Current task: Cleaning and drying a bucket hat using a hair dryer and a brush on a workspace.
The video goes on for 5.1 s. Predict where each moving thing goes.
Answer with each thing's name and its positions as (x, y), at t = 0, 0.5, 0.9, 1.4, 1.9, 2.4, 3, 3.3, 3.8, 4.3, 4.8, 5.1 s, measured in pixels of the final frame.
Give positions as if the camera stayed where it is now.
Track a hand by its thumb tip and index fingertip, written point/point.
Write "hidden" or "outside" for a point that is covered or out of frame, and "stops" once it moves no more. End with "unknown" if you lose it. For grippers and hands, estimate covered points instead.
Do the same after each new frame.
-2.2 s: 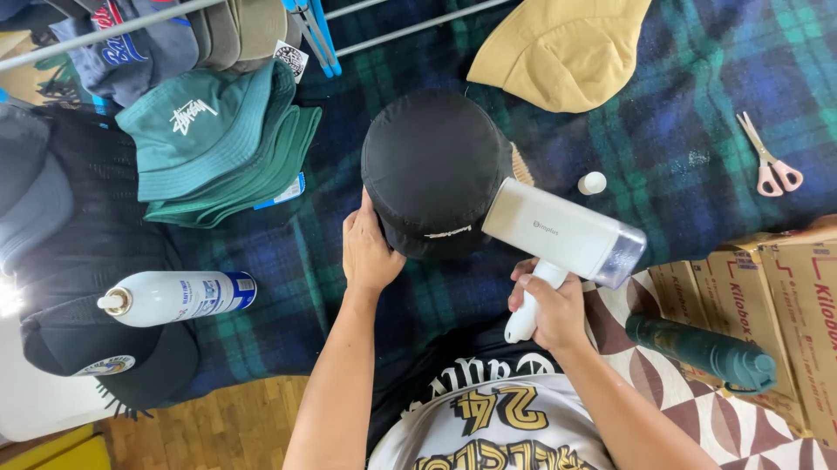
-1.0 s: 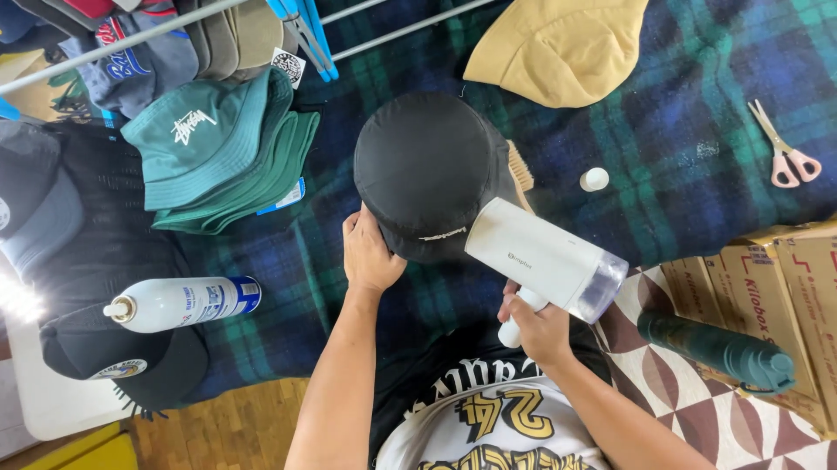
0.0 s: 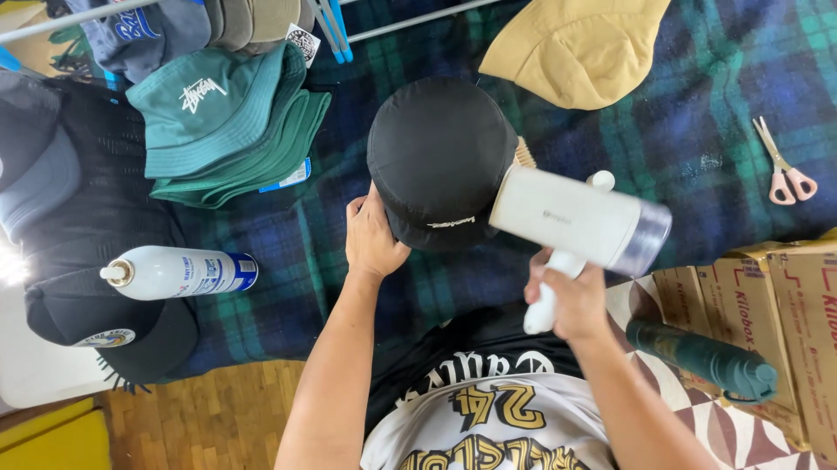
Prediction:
white handheld steamer (dryer): (575, 227) (546, 254) (600, 186) (590, 121) (589, 80) (603, 70) (466, 21) (451, 50) (388, 50) (348, 50) (458, 158) (581, 136)
right hand: (534, 266)/(541, 262) (500, 279)/(512, 267) (583, 224)/(551, 230) (602, 139)/(576, 157) (610, 98)/(588, 126) (622, 125)/(632, 141) (495, 65)/(534, 74) (486, 93)/(517, 99) (418, 83)/(440, 64) (370, 65)/(403, 49) (482, 203)/(509, 159) (576, 192)/(591, 203)

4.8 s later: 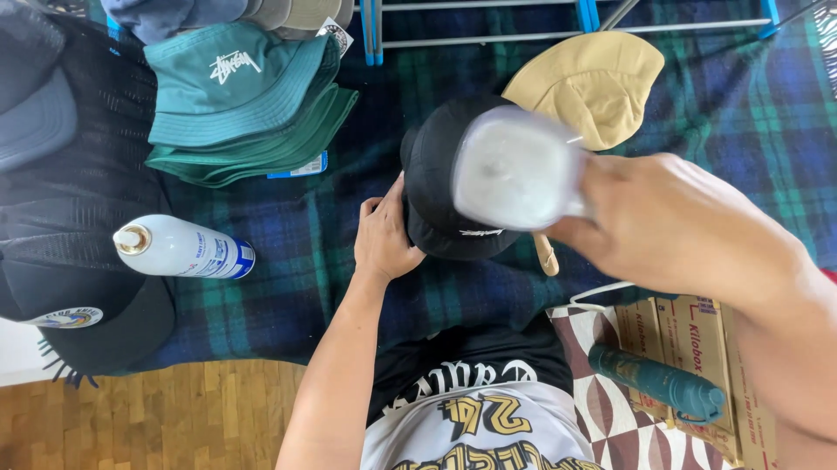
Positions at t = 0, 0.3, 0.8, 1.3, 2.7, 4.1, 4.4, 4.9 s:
white handheld steamer (dryer): (521, 172) (616, 171) (611, 96) (593, 223) (545, 278) (561, 266) (570, 258) (572, 247)
left hand: (434, 226)/(406, 174) (431, 228)/(406, 173) (433, 228)/(409, 172) (429, 229)/(392, 170) (425, 232)/(396, 169) (429, 234)/(398, 171) (425, 234)/(405, 181) (429, 235)/(414, 207)
right hand: (545, 216)/(564, 180) (610, 218)/(612, 231) (605, 133)/(613, 128) (587, 272)/(581, 254) (508, 296)/(512, 300) (526, 290)/(523, 292) (537, 286)/(531, 288) (550, 272)/(544, 274)

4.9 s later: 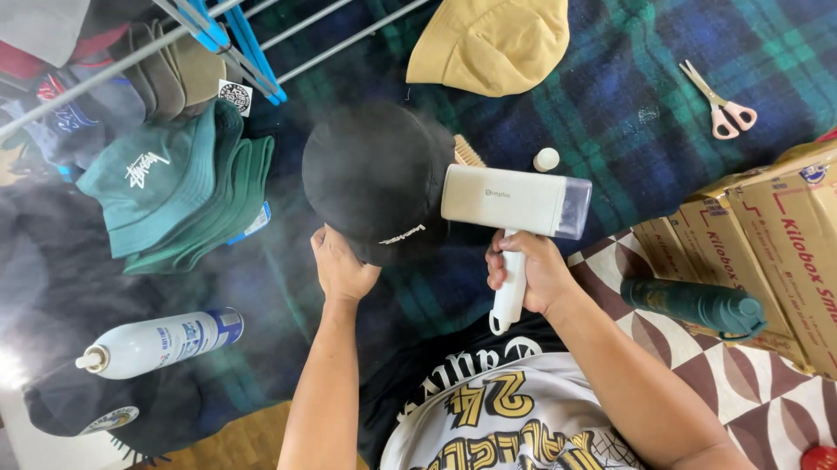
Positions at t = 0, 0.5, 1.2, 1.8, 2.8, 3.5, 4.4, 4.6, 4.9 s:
white handheld steamer (dryer): (515, 209) (518, 146) (499, 96) (469, 63) (513, 157) (516, 155) (379, 106) (324, 112) (243, 117)
left hand: (378, 245)/(356, 224) (377, 248)/(360, 228) (375, 249)/(363, 231) (378, 246)/(370, 226) (376, 249)/(365, 230) (371, 239)/(335, 203) (363, 238)/(308, 201) (355, 238)/(309, 201) (355, 238)/(311, 202)
right hand: (500, 243)/(497, 247) (513, 176)/(508, 187) (532, 112)/(512, 130) (503, 67)/(489, 96) (530, 189)/(509, 194) (512, 206)/(515, 238) (402, 175)/(429, 159) (364, 165)/(390, 155) (259, 127)/(297, 116)

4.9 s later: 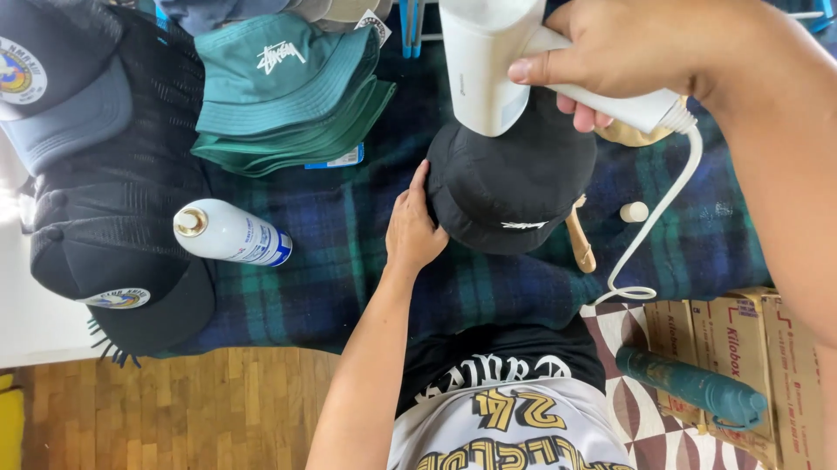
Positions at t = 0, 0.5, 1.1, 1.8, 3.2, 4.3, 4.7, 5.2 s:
white handheld steamer (dryer): (497, 52) (416, 213) (476, 289) (534, 293) (464, 285) (394, 220) (405, 240) (470, 286)
left hand: (449, 213)/(423, 162) (411, 193)/(408, 166) (424, 191)/(424, 168) (457, 235)/(455, 232) (368, 222)/(365, 209) (291, 236)/(305, 211) (287, 240)/(306, 211) (336, 230)/(348, 215)
right hand: (518, 68)/(540, 75) (457, 255)/(493, 222) (503, 316)/(508, 296) (551, 302)/(556, 303) (488, 326)/(494, 294) (393, 276)/(407, 246) (407, 296)/(420, 266) (491, 326)/(497, 297)

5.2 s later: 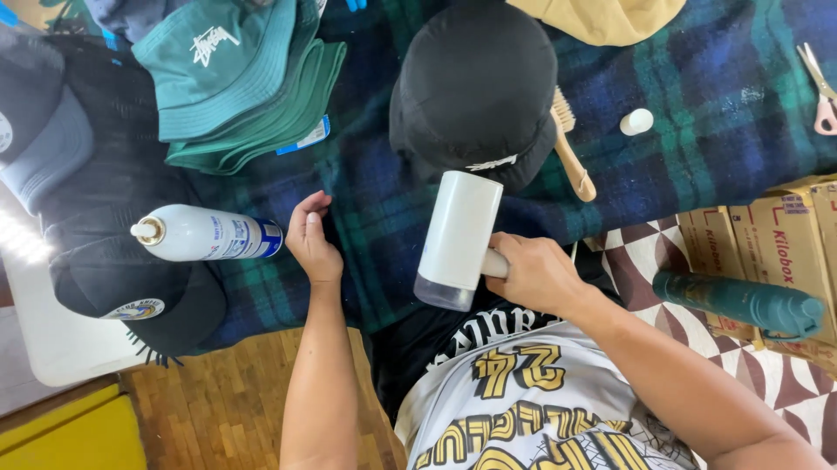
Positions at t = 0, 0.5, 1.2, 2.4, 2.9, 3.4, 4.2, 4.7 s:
white handheld steamer (dryer): (460, 242) (581, 220) (607, 176) (631, 64) outside outside (665, 71) (653, 25)
left hand: (312, 212)/(323, 194) (420, 200)/(385, 182) (436, 200)/(426, 191) (432, 206)/(422, 199) (446, 205)/(435, 192) (445, 206)/(436, 198) (451, 194)/(446, 188) (391, 146)/(399, 154)
right hand: (488, 277)/(491, 247) (571, 272)/(564, 257) (588, 216)/(575, 213) (645, 86)/(621, 109) (629, 11)/(609, 48) (647, 16)/(622, 56) (688, 110)/(651, 138) (681, 96)/(620, 108)

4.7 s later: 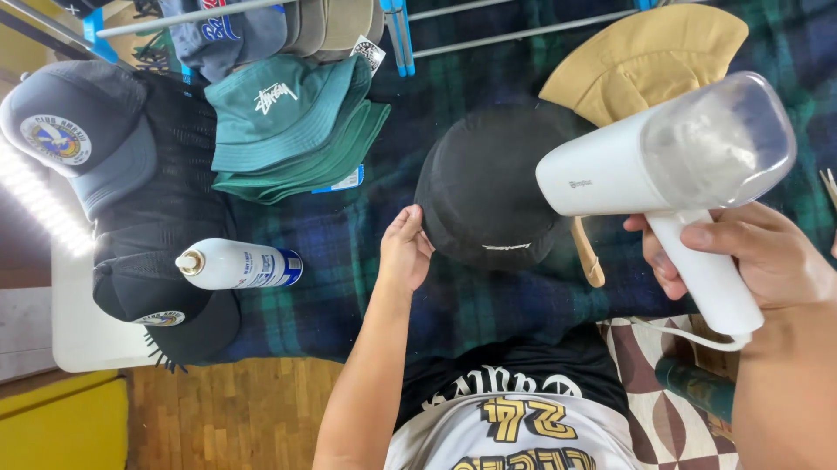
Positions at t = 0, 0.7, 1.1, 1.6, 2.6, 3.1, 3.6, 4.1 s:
white handheld steamer (dryer): (670, 163) (433, 151) (359, 206) (356, 202) (368, 160) (376, 134) (371, 109) (382, 99)
left hand: (417, 207)/(424, 215) (379, 238)/(369, 221) (348, 246)/(347, 242) (346, 250)/(348, 246) (353, 243)/(355, 248) stops
right hand: (688, 234)/(633, 224) (443, 205)/(450, 215) (354, 275)/(373, 245) (334, 253)/(361, 233) (335, 201)/(364, 192) (334, 162)/(362, 167) (321, 150)/(359, 148) (323, 137)/(364, 136)

